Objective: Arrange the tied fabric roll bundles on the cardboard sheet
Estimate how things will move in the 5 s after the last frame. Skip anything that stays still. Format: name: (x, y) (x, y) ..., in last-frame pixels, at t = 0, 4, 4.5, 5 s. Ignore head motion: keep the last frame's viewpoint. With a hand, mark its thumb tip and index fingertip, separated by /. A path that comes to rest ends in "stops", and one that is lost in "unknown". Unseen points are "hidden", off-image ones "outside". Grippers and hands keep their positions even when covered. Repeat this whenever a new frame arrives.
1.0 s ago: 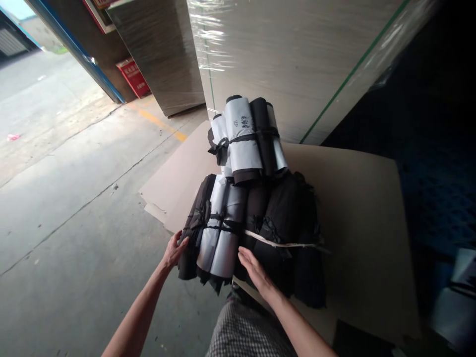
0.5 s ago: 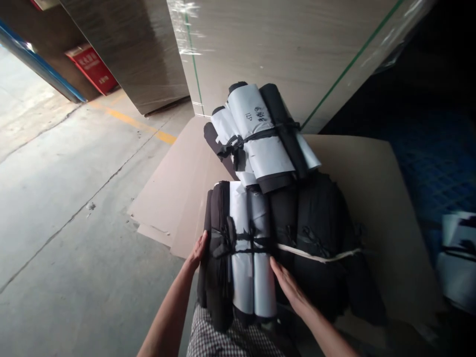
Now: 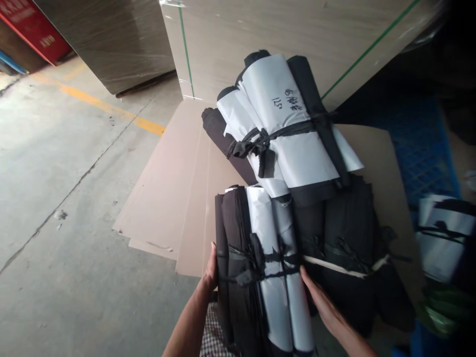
silver and black tied fabric bundle: (260, 266) (204, 202) stops
black fabric bundle with beige tie: (338, 256) (213, 257) (223, 254) (235, 252)
left hand: (215, 245)/(233, 250) (205, 224)/(202, 226) unknown

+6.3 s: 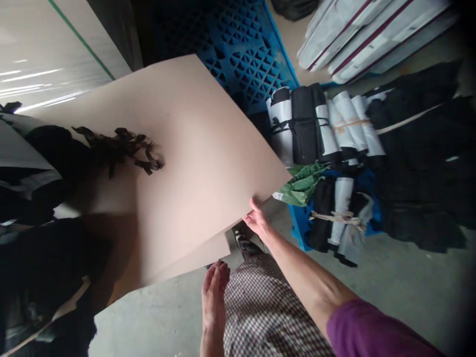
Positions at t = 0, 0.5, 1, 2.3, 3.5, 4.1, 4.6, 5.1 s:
large cardboard sheet: (182, 169) (205, 157) (204, 147) (183, 116) (178, 157) (198, 186) (188, 180) (180, 188)
left hand: (218, 268)/(219, 262) (158, 274)/(161, 271) (118, 285)/(120, 278) (145, 249)/(148, 244) (141, 270)/(141, 261) (149, 285)/(149, 273) (158, 277)/(161, 272) (129, 309)/(138, 303)
right hand: (249, 198)/(247, 203) (198, 232)/(196, 232) (164, 261)/(175, 275) (183, 199)/(188, 192) (185, 241)/(183, 247) (208, 256)/(206, 259) (216, 237)/(217, 228) (159, 286)/(163, 270)

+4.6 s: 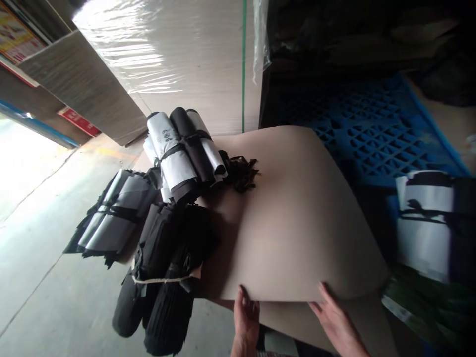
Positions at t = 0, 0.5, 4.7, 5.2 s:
black fabric bundle with beige tie: (167, 273) (167, 273) hidden (136, 233)
large cardboard sheet: (286, 218) (280, 229) (208, 190) (208, 190)
loose dark fabric piece: hidden hidden (175, 230) (190, 227)
left hand: (243, 287)/(243, 285) (226, 293)/(231, 296) unknown
right hand: (321, 292)/(319, 284) (274, 292)/(268, 283) (176, 225)/(176, 230) (196, 233)/(199, 232)

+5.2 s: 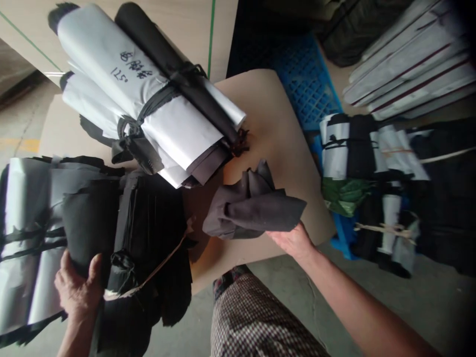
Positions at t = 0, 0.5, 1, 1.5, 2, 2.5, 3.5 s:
black fabric bundle with beige tie: (130, 253) (117, 266) stops
loose dark fabric piece: (251, 208) (228, 236) (182, 267) (176, 290) (135, 312) (107, 311) (127, 283)
left hand: (104, 254)/(70, 250) (102, 292)/(121, 252) (152, 307)/(133, 278) (109, 334)/(121, 304) outside outside (104, 257)/(92, 249)
right hand: (276, 211)/(269, 208) (253, 258)/(241, 245) (237, 323)/(209, 273) (218, 252)/(212, 252) (217, 227)/(196, 219) (196, 236)/(187, 226) (181, 285)/(184, 265)

